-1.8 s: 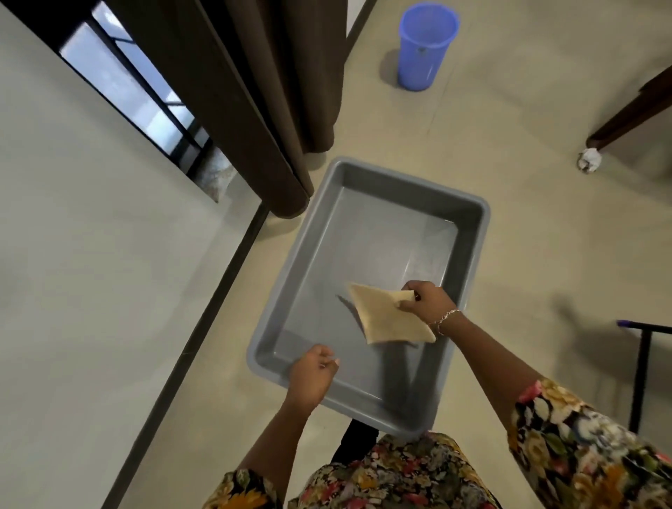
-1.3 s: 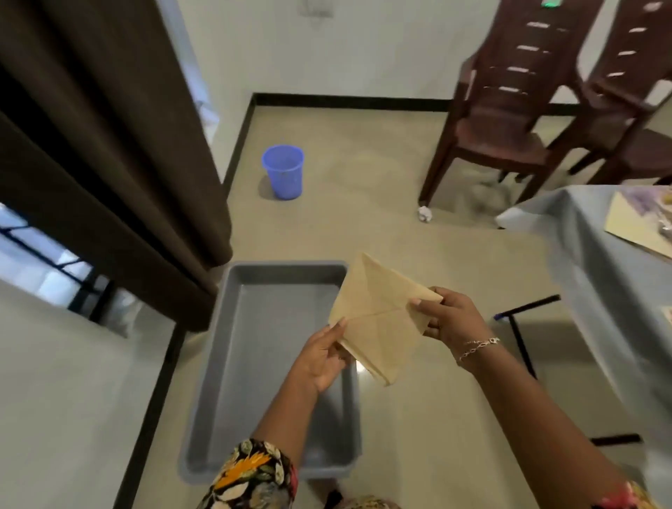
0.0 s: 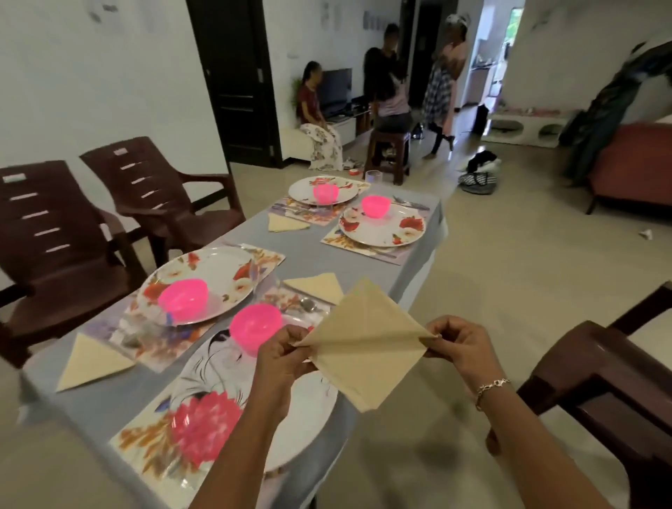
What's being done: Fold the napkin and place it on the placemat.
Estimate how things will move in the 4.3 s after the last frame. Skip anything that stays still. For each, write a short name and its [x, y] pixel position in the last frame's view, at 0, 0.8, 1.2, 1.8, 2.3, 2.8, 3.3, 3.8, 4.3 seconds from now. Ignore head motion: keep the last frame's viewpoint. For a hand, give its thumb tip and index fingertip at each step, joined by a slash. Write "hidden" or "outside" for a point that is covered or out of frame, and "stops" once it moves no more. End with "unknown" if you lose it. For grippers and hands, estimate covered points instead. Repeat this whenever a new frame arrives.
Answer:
pale yellow napkin: [365, 342] [418, 249] [442, 222] [421, 188] [408, 182] [409, 183] [402, 198] stops
left hand: [315, 352]/[311, 343] [392, 220]/[397, 212] [445, 190]/[455, 182] [417, 157]/[419, 154] [396, 169]/[397, 165] [417, 181]/[417, 177] [419, 196]/[417, 192] [420, 200]/[419, 196] [422, 197]/[422, 192]
right hand: [424, 342]/[424, 339] [458, 231]/[460, 226] [449, 197]/[448, 194] [430, 177]/[436, 179] [417, 164]/[417, 161] [414, 170]/[409, 172] [401, 185]/[394, 186] [397, 189]/[387, 187] [401, 198]/[387, 193]

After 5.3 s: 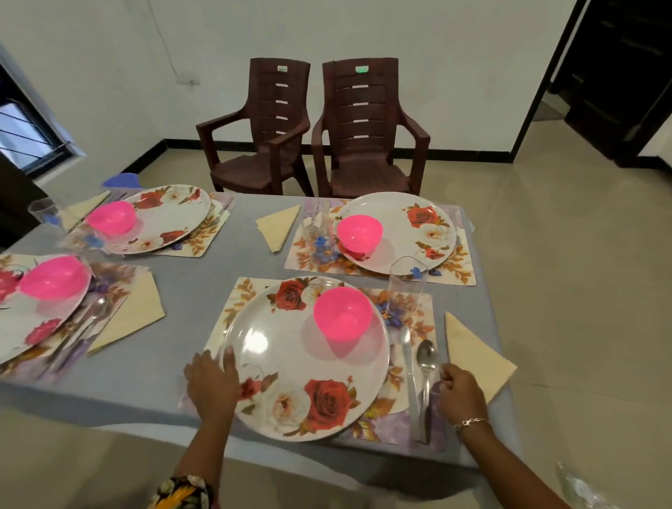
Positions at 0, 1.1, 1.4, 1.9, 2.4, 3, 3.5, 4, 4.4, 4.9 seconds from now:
left hand: [228, 347]/[217, 361] [225, 362]/[211, 363] [202, 369]/[208, 365] [178, 389]/[177, 371] [7, 406]/[1, 395] outside outside outside [8, 386]/[8, 363] [187, 440]/[192, 400]
right hand: [446, 385]/[435, 381] [441, 388]/[436, 379] [437, 400]/[431, 397] [324, 378]/[322, 354] [152, 356]/[145, 345] [50, 361]/[48, 348] outside [24, 361]/[17, 331] [46, 369]/[57, 352] [245, 465]/[231, 423]

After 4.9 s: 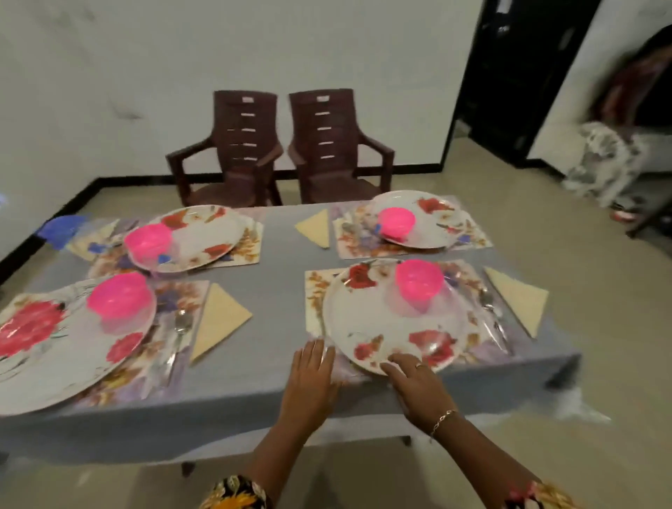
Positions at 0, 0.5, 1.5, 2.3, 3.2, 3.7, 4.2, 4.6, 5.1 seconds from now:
left hand: [339, 401]/[328, 369] [408, 408]/[414, 374] [438, 348]/[421, 339] [602, 276]/[585, 271] [461, 187]/[449, 185] [432, 189]/[427, 188] [406, 190]/[397, 201] [404, 193]/[396, 204] [404, 196]/[398, 205]
right hand: [398, 404]/[383, 369] [468, 421]/[442, 378] [454, 371]/[437, 351] [635, 296]/[622, 271] [482, 197]/[474, 187] [437, 179]/[430, 173] [395, 193]/[394, 189] [398, 196]/[394, 208] [388, 205]/[394, 210]

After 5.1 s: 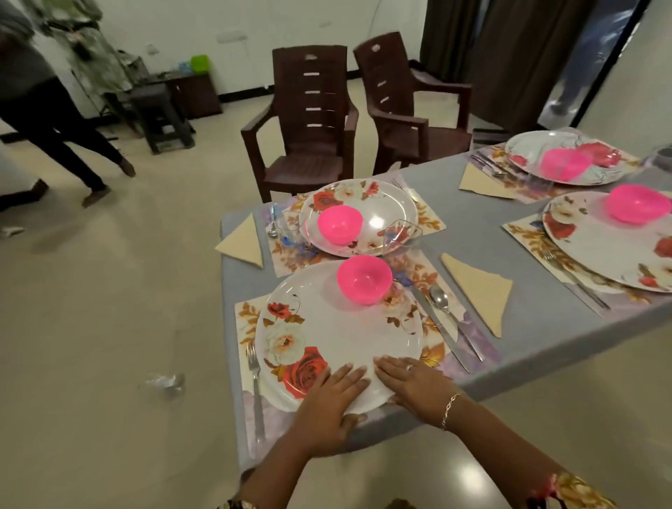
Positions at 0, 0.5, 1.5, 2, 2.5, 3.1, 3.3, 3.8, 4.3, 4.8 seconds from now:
left hand: [364, 410]/[371, 372] [376, 402]/[363, 362] [663, 318]/[636, 311] outside/[670, 265] outside/[656, 263] outside outside outside outside outside
right hand: [395, 429]/[377, 388] [416, 411]/[397, 377] outside outside outside outside outside outside outside outside

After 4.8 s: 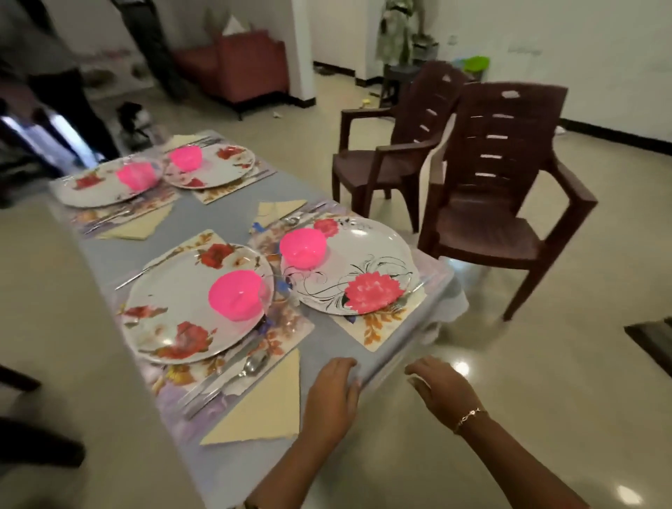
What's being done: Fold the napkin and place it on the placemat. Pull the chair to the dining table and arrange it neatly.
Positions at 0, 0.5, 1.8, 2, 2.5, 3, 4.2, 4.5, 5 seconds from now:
left hand: [361, 377]/[360, 361] [379, 405]/[365, 386] [286, 443]/[305, 451] [266, 465]/[291, 466] [265, 469]/[282, 470] [261, 480]/[278, 483] [250, 491]/[274, 491] [279, 472]/[308, 484] [407, 370]/[400, 375]
right hand: [413, 379]/[407, 384] [401, 382]/[389, 367] [406, 317]/[414, 332] [416, 305]/[419, 324] [421, 304]/[427, 314] [421, 309]/[426, 315] [421, 307]/[427, 314] [423, 309]/[427, 321] [451, 314]/[456, 319]

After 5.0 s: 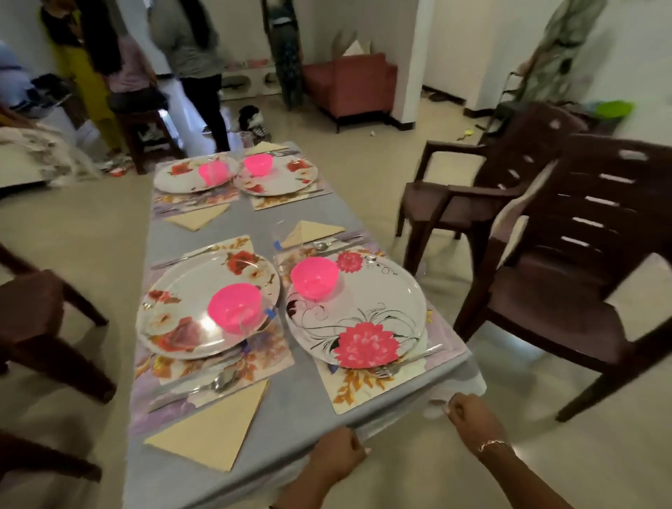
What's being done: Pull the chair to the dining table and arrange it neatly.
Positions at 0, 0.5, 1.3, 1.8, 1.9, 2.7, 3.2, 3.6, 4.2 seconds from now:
brown plastic armchair: [572, 268] [572, 268] [572, 268] [572, 268] [572, 268] [572, 268] [572, 268] [559, 258] [563, 273]
left hand: [371, 448]/[358, 452] [489, 434]/[479, 430] [641, 314]/[636, 321] outside outside outside outside/[663, 145] [669, 140]/[654, 146] outside/[665, 160]
right hand: [445, 403]/[449, 412] [579, 439]/[579, 442] outside outside outside outside [657, 135]/[658, 134] [613, 148]/[622, 148] [617, 150]/[617, 158]

